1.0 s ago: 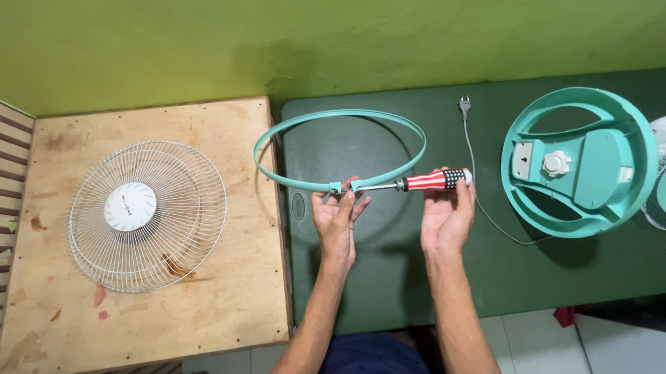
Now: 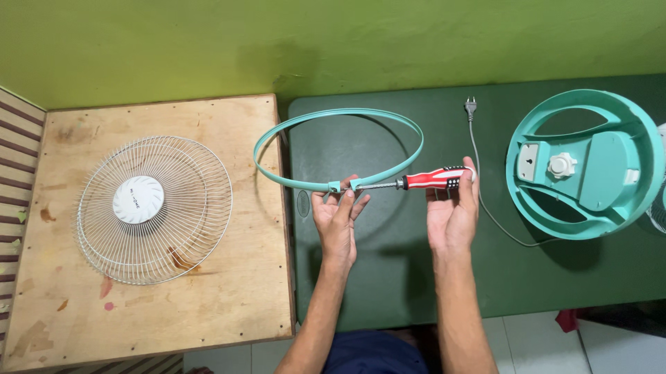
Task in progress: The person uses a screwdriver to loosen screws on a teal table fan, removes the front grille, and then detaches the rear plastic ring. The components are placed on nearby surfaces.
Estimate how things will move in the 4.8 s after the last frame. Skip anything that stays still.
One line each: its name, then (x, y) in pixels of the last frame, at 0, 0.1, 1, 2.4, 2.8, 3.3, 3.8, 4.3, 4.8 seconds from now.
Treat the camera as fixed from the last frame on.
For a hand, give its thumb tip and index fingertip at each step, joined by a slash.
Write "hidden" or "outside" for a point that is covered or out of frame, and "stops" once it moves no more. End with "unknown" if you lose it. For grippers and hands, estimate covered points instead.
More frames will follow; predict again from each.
teal plastic ring: (339, 149) (337, 148) (331, 150) (333, 150) (333, 149) (339, 150) (344, 154) (355, 150) (386, 145)
stars-and-stripes screwdriver: (418, 181) (418, 178) (413, 182) (419, 181) (420, 181) (425, 183) (425, 185) (432, 185) (465, 180)
left hand: (350, 191)/(338, 183) (351, 191)/(338, 183) (345, 191)/(331, 184) (350, 191)/(337, 183) (351, 189)/(337, 182) (355, 189)/(341, 181) (357, 193)/(343, 184) (367, 192)/(353, 182) (406, 190)/(390, 183)
right hand: (472, 174)/(467, 158) (468, 175)/(463, 160) (468, 179)/(462, 162) (468, 186)/(469, 166) (469, 187)/(470, 165) (478, 180)/(475, 167) (472, 183)/(482, 167) (485, 188)/(481, 166) (520, 172)/(516, 158)

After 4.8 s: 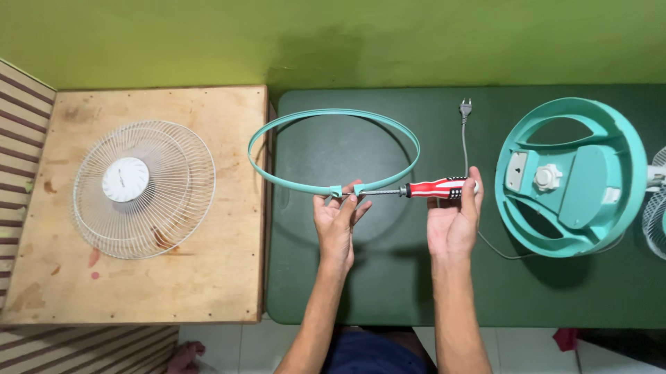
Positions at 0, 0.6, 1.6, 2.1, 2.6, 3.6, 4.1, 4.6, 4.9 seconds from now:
teal plastic ring: (334, 151) (359, 149) (372, 138) (375, 135) (376, 136) (378, 138) (376, 137) stops
stars-and-stripes screwdriver: (420, 190) (443, 175) (449, 161) (453, 157) stops
left hand: (352, 197)/(338, 189) (381, 190)/(363, 182) (389, 178)/(374, 173) (393, 174)/(378, 168) (395, 174)/(378, 169) (393, 177)/(379, 172) (394, 178)/(380, 172) (391, 178)/(376, 172) (390, 178)/(373, 172)
right hand: (473, 185)/(472, 170) (499, 170)/(488, 152) (498, 150)/(495, 135) (506, 152)/(501, 136) (514, 144)/(503, 131) (520, 150)/(504, 133) (513, 148)/(507, 132) (509, 149)/(506, 130) (513, 142)/(506, 125)

